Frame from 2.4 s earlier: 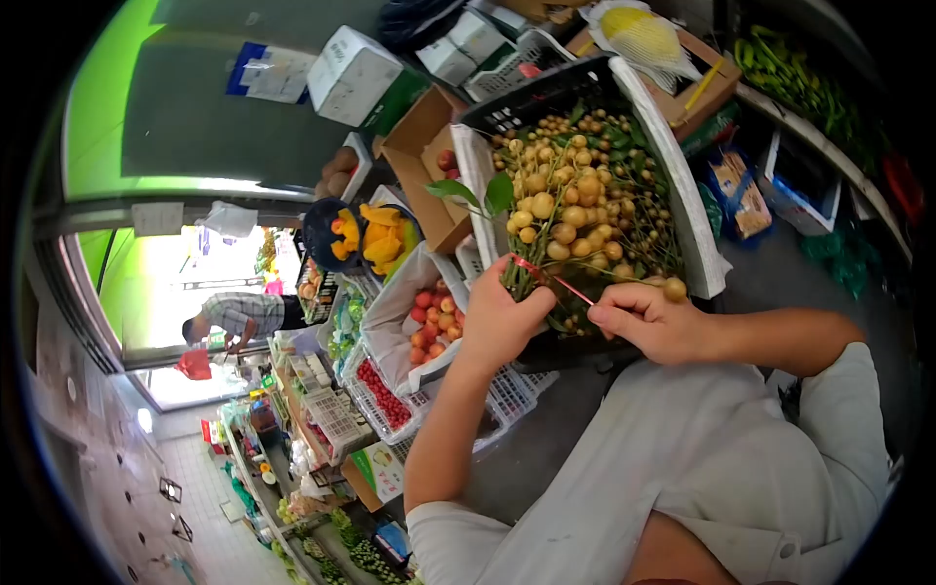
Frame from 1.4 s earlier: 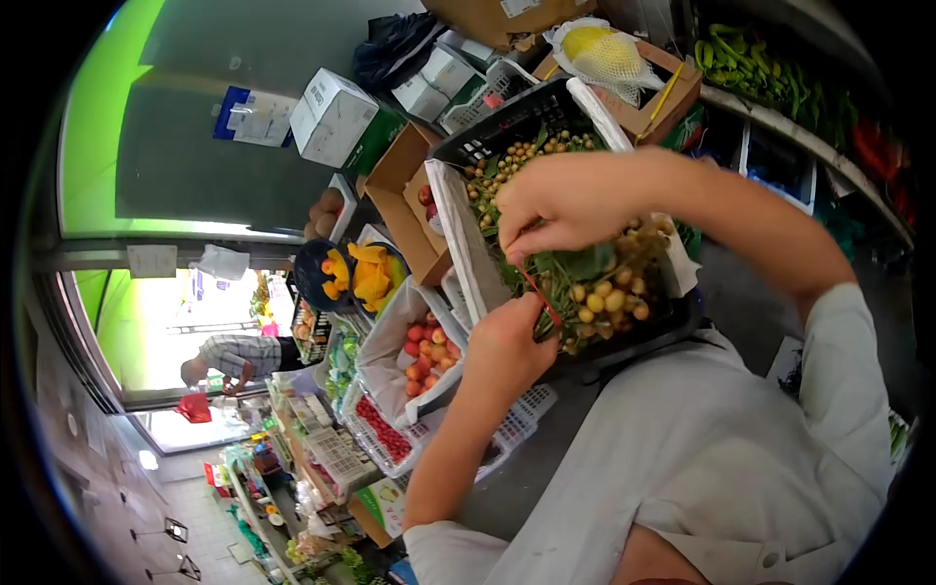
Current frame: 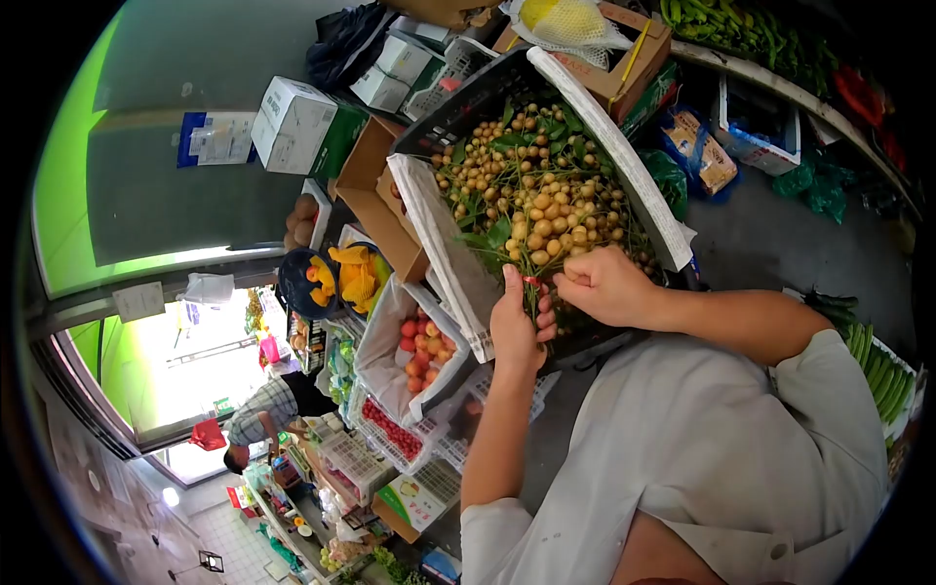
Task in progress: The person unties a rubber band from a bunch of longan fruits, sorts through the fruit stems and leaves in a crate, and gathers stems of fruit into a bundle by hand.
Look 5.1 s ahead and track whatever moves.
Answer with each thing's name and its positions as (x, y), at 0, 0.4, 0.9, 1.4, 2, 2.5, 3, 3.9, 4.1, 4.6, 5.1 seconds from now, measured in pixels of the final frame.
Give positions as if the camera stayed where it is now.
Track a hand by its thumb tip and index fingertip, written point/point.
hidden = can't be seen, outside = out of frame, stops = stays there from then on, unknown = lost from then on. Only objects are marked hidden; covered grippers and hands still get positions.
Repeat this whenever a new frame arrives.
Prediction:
leafy longan bunch: (553, 231) (556, 236) (575, 223) (568, 243) (572, 242) (569, 233) (563, 231) (570, 232) (574, 235) (578, 235) (572, 240)
red band: (534, 281) (540, 282) (539, 278) (538, 274) (549, 272) (556, 262) (558, 256) (566, 257) (568, 259) (579, 260) (573, 269)
left hand: (506, 265)/(541, 288) (518, 269)/(554, 288) (545, 278)/(532, 274) (536, 272)/(532, 278) (546, 271)/(541, 273) (556, 264)/(555, 270) (552, 253)/(553, 256) (561, 258)/(560, 257) (559, 258)/(558, 257) (555, 258)/(552, 259) (553, 252)/(552, 258)
right hand: (561, 283)/(590, 289) (554, 273)/(582, 280) (533, 263)/(550, 264) (572, 305)/(577, 292) (571, 279)/(570, 273) (572, 264)/(570, 251) (570, 272)/(564, 259) (572, 271)/(582, 265) (580, 267)/(585, 261) (611, 255)/(628, 270) (594, 281)/(602, 273)

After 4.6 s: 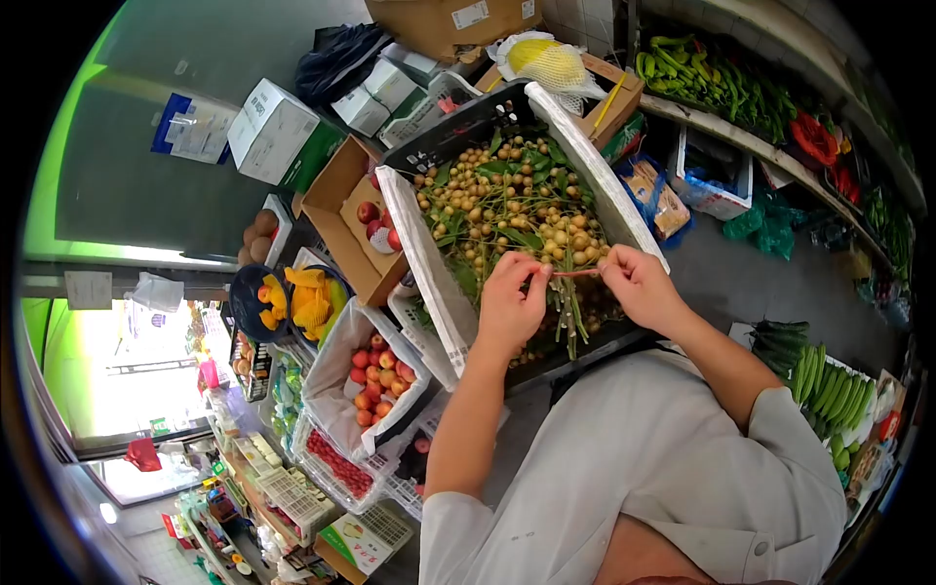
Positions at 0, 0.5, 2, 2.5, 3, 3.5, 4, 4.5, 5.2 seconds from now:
leafy longan bunch: (570, 249) (568, 251) (554, 250) (559, 249) (560, 247) (562, 246) (554, 259) stops
red band: (570, 272) (567, 279) (549, 268) (555, 269) (561, 270) (563, 270) (569, 278) hidden hidden
left hand: (548, 270)/(544, 272) (544, 265)/(541, 272) (545, 270)/(543, 276) (549, 270)/(547, 269) (554, 265)/(558, 269) (554, 261)/(559, 265) (538, 268)/(532, 274) (554, 287)/(549, 259) (542, 261)/(532, 240)
right hand: (601, 267)/(615, 282) (592, 285)/(598, 279) (561, 279)/(565, 276) (563, 273)/(563, 266) (567, 269)/(570, 265) (571, 270)/(579, 268) (599, 288)/(596, 276) (590, 267)/(564, 239) (633, 254)/(634, 227)

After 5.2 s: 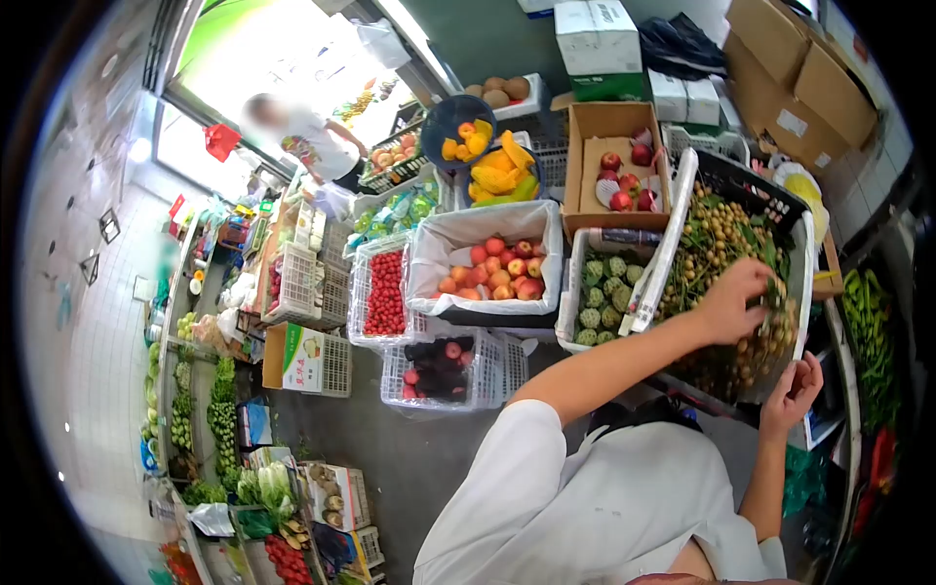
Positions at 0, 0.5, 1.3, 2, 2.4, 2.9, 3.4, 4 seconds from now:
leafy longan bunch: (763, 325) (675, 187) (525, 233) (572, 179) (606, 168) (611, 199) stops
red band: hidden (654, 101) (501, 199) (547, 148) hidden hidden hidden hidden
left hand: (764, 314)/(772, 297) (641, 131)/(622, 104) (495, 207)/(497, 212) (545, 156)/(547, 161) (592, 149)/(585, 152) (598, 193)/(587, 191) (601, 190)/(595, 186) (698, 378)/(674, 369)
right hand: (793, 368)/(808, 353) (748, 365)/(750, 356) (755, 368)/(754, 367) (760, 370)/(758, 369) (752, 371)/(754, 375) (746, 371)/(753, 376) (745, 367)/(751, 375) (707, 308)/(718, 311)

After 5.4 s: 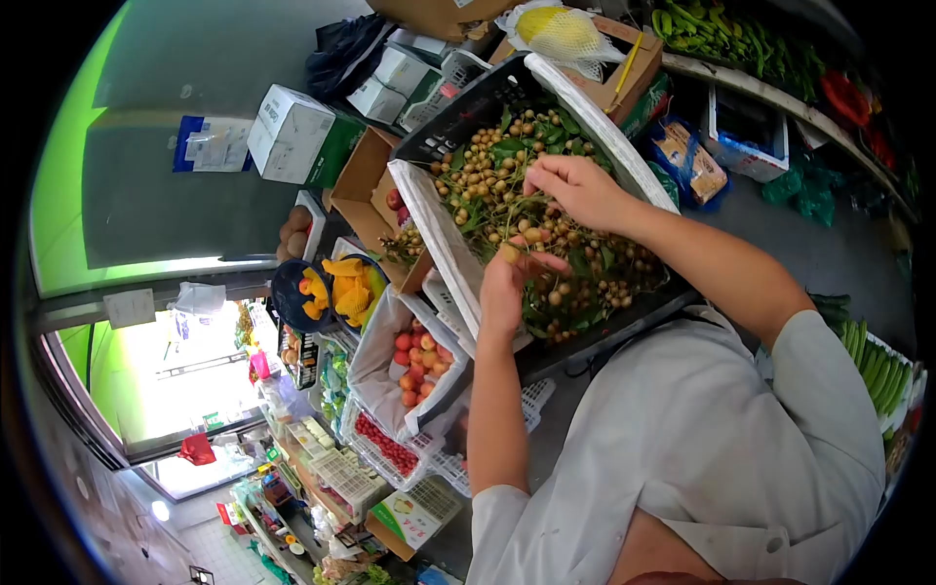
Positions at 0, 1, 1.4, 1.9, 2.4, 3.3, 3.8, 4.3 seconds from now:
left hand: (514, 244)/(544, 240) (490, 238)/(484, 239) (508, 244)/(499, 241) (494, 244)/(490, 238) (503, 244)/(500, 237) (518, 242)/(526, 231) (530, 246)/(532, 249) (519, 242)/(522, 241)
right hand: (530, 176)/(531, 194) (550, 175)/(541, 178) (541, 217)/(536, 212) (539, 161)/(522, 167) (538, 160)/(533, 163) (522, 216)/(526, 226) (531, 230)/(536, 230) (552, 146)/(538, 141)

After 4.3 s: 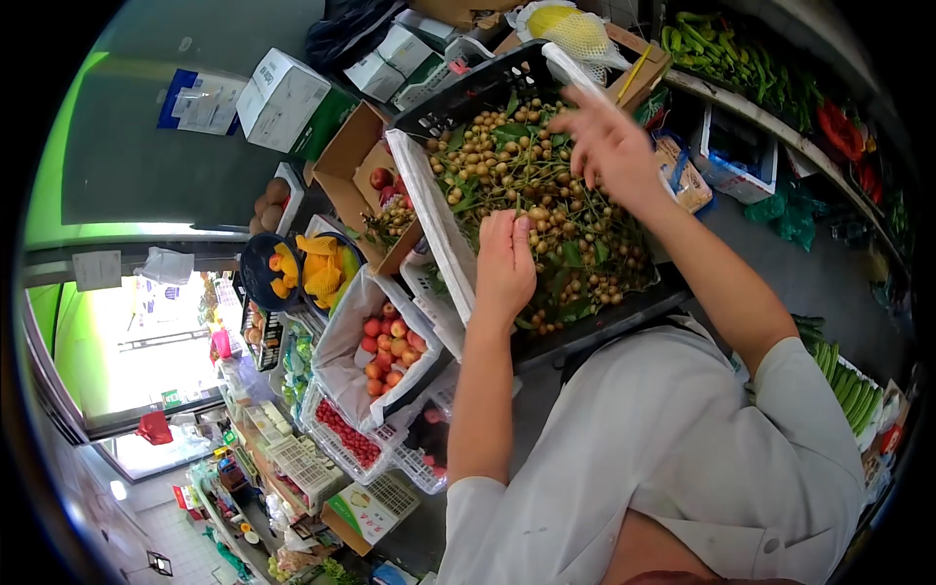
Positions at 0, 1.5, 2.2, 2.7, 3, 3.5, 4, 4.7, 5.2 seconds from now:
loose bundle of longan stems: (519, 208) (533, 219) (530, 225) (474, 236) (473, 266) (483, 269) (465, 267) (487, 255) (476, 265)
left hand: (525, 221)/(527, 222) (535, 225)/(556, 233) (545, 232)/(543, 223) (503, 232)/(539, 222) (510, 268)/(541, 257) (507, 271)/(518, 274) (488, 272)/(505, 281) (515, 268)/(547, 260) (499, 271)/(523, 283)
right hand: (576, 126)/(560, 120) (538, 199)/(540, 202) (555, 216)/(561, 214) (537, 253)/(543, 250) (554, 282)/(561, 281) (527, 157)/(508, 142) (561, 171)/(557, 159) (544, 298)/(527, 283) (559, 154)/(572, 146)

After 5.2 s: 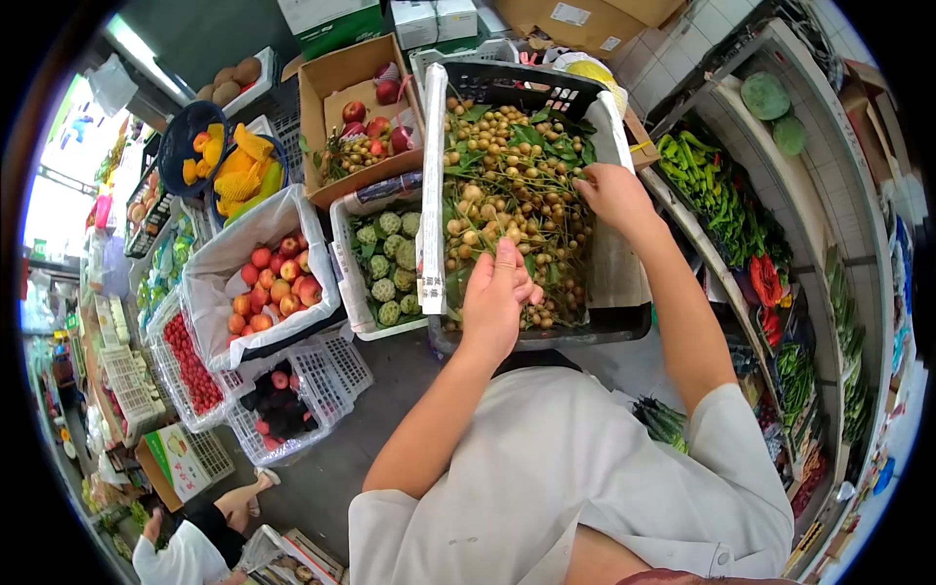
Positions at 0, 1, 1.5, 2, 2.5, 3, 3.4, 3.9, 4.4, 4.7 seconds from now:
loose bundle of longan stems: (480, 225) (477, 226) (469, 223) (478, 229) (482, 229) (497, 232) (509, 234) (485, 234) stops
longan sprig: (563, 183) (562, 153) (570, 157) (515, 218) (526, 218) hidden hidden hidden hidden hidden
stem with a single longan: hidden hidden hidden hidden hidden hidden hidden (608, 208) (628, 189) (567, 250)
left hand: (502, 241)/(516, 264) (520, 254)/(505, 261) (487, 238)/(494, 262) (509, 240)/(525, 246) (518, 245)/(525, 248) (525, 252)/(537, 255) (537, 253)/(550, 252) (509, 244)/(517, 254) (511, 241)/(527, 252) (516, 241)/(535, 247)
right hand: (576, 177)/(586, 177) (624, 173)/(622, 172) (640, 173)/(627, 186) (551, 244)/(543, 248) (552, 231)/(542, 242) (584, 237)/(575, 239) (558, 268)/(549, 275) (626, 217)/(610, 226) (659, 223)/(644, 216) (597, 277)/(592, 274)

